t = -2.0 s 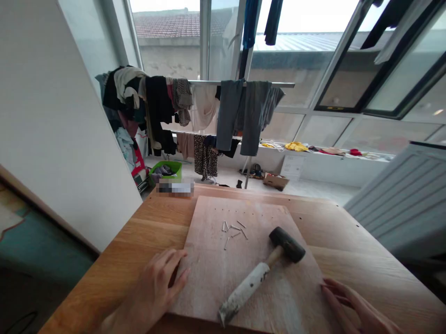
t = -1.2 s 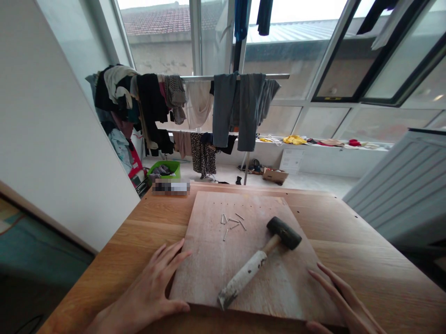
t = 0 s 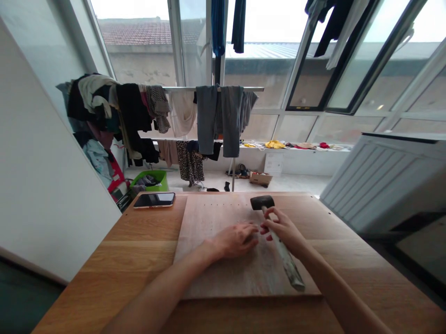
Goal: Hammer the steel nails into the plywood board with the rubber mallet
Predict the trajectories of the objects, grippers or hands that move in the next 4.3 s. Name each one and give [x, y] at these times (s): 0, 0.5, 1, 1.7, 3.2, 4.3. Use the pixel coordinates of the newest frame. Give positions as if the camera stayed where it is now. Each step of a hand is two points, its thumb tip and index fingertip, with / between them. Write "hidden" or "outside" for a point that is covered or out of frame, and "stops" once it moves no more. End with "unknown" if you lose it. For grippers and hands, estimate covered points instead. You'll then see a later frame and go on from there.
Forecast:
rubber mallet: [277, 238] [274, 226] [275, 226] [279, 222] [279, 223] [284, 221]
steel nail: hidden hidden [240, 239] [247, 201] [256, 202] [256, 202]
left hand: [257, 242]/[261, 232] [230, 242]/[230, 235] [227, 241]/[230, 246] [249, 206]/[249, 203] [255, 202]/[258, 200] [255, 202]/[254, 195]
right hand: [262, 221]/[264, 217] [258, 211]/[257, 212] [256, 208]/[256, 209] [262, 202]/[262, 207] [263, 201]/[263, 207] [261, 198]/[263, 202]

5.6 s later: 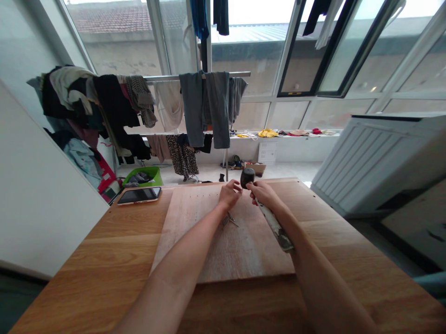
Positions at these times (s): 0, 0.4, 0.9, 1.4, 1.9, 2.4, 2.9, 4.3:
rubber mallet: [263, 208] [264, 207] [265, 207] [264, 208] [266, 206] [267, 206] [258, 208] [253, 211]
left hand: [241, 192]/[241, 185] [242, 192]/[241, 185] [230, 208]/[235, 205] [227, 224]/[230, 221] [233, 193]/[239, 187] [232, 192]/[234, 189] [231, 192]/[234, 187] [232, 192]/[232, 185]
right hand: [247, 187]/[249, 191] [248, 185]/[250, 190] [251, 186]/[252, 190] [248, 186]/[250, 190] [249, 184]/[251, 188] [250, 183]/[252, 187] [241, 185]/[243, 190] [237, 187]/[238, 192]

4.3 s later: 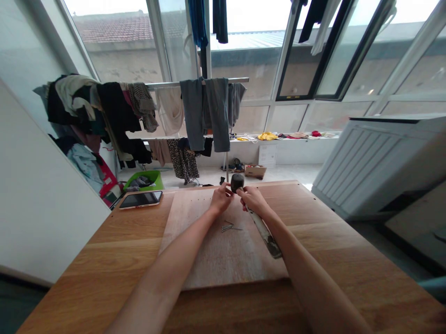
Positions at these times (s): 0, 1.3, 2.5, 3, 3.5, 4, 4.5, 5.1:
left hand: [232, 196]/[233, 188] [233, 197]/[233, 189] [225, 219]/[230, 214] [223, 195]/[226, 195] stops

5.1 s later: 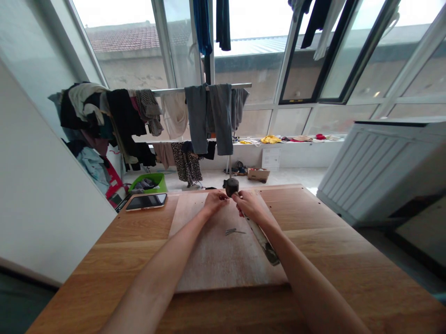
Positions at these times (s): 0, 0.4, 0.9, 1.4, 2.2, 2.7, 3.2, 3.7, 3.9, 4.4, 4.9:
rubber mallet: [251, 220] [253, 218] [254, 216] [254, 216] [255, 216] [255, 217] [254, 217] [251, 220] [249, 219] [242, 217] [241, 219]
steel nail: hidden hidden hidden [222, 207] [223, 207] [227, 205] [222, 196] stops
left hand: [227, 201]/[229, 200] [229, 203]/[229, 201] [226, 234]/[227, 232] [217, 209]/[221, 210] [219, 203]/[225, 202] [222, 209]/[228, 211] [219, 198]/[225, 196] stops

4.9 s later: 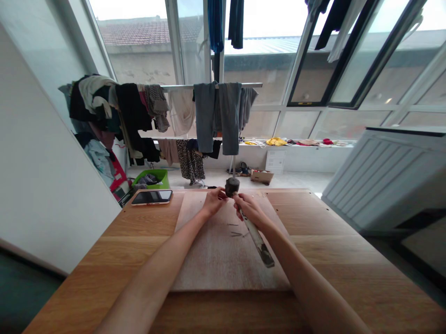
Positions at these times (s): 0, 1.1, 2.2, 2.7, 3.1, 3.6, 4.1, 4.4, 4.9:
rubber mallet: [248, 221] [254, 216] [252, 218] [246, 208] [243, 213] [242, 218] [240, 221] stops
steel nail: [232, 225] [233, 225] [219, 198] stops
left hand: [227, 200]/[228, 194] [229, 227]/[230, 221] [216, 200]/[219, 205] [218, 200]/[224, 194] [219, 201]/[221, 194] [220, 200]/[220, 194] stops
right hand: [233, 196]/[234, 201] [239, 192]/[242, 198] [237, 193]/[239, 199] [233, 184]/[234, 189] [228, 192]/[230, 197] [224, 195]/[227, 200] stops

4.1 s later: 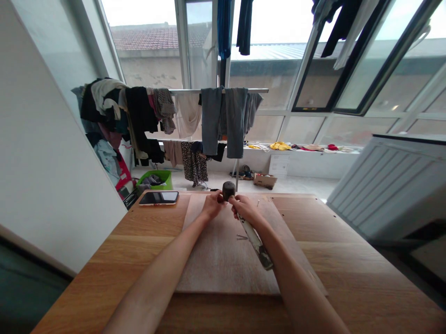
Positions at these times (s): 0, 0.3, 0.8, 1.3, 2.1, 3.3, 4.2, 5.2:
rubber mallet: [246, 225] [245, 225] [247, 225] [255, 217] [261, 214] [247, 220] [241, 223] [238, 226]
steel nail: hidden hidden hidden hidden [238, 231] [220, 202] stops
left hand: [225, 203]/[226, 199] [225, 204]/[225, 200] [224, 204]/[225, 200] [228, 206]/[227, 197] [229, 236]/[230, 233] [220, 204]/[221, 205] stops
right hand: [228, 199]/[231, 203] [228, 199]/[230, 203] [228, 200]/[231, 203] [237, 190]/[241, 195] [242, 185]/[246, 191] [231, 195]/[232, 200] [224, 196]/[227, 202] [221, 198]/[224, 204]

